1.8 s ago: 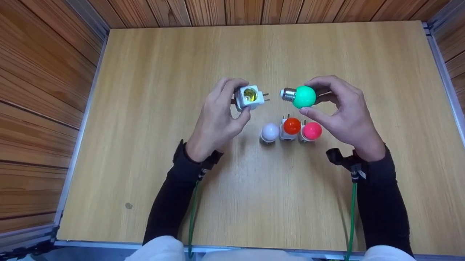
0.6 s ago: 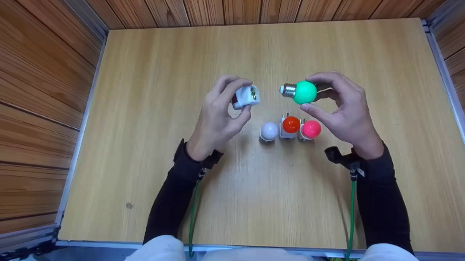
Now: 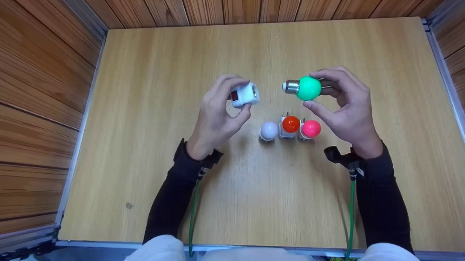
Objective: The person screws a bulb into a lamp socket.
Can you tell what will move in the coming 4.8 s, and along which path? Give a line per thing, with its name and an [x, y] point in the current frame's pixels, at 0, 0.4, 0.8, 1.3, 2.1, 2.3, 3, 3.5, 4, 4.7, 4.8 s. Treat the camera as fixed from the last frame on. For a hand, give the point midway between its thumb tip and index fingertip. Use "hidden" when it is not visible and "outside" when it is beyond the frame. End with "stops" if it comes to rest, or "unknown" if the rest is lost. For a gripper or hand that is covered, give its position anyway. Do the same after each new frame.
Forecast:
white lamp socket with red switch: [245, 95] [249, 98] [248, 97] [248, 94] [253, 94] [253, 94] [257, 97] [262, 100] stops
green light bulb: [305, 88] [307, 87] [308, 87] [307, 88] [306, 89] [305, 89] [297, 96] [291, 100] stops
left hand: [251, 94] [256, 97] [256, 95] [254, 92] [253, 95] [254, 93] [258, 97] [262, 102] stops
right hand: [311, 90] [313, 89] [313, 88] [312, 89] [311, 90] [311, 91] [302, 97] [295, 102] stops

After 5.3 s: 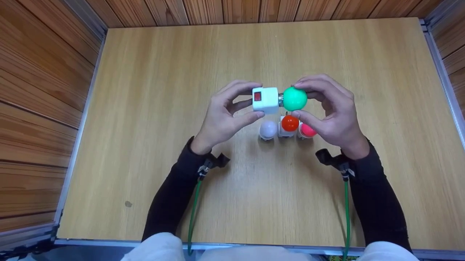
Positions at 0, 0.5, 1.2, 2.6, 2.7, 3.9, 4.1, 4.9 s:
right hand: [297, 100] [297, 98] [299, 98] [303, 109] stops

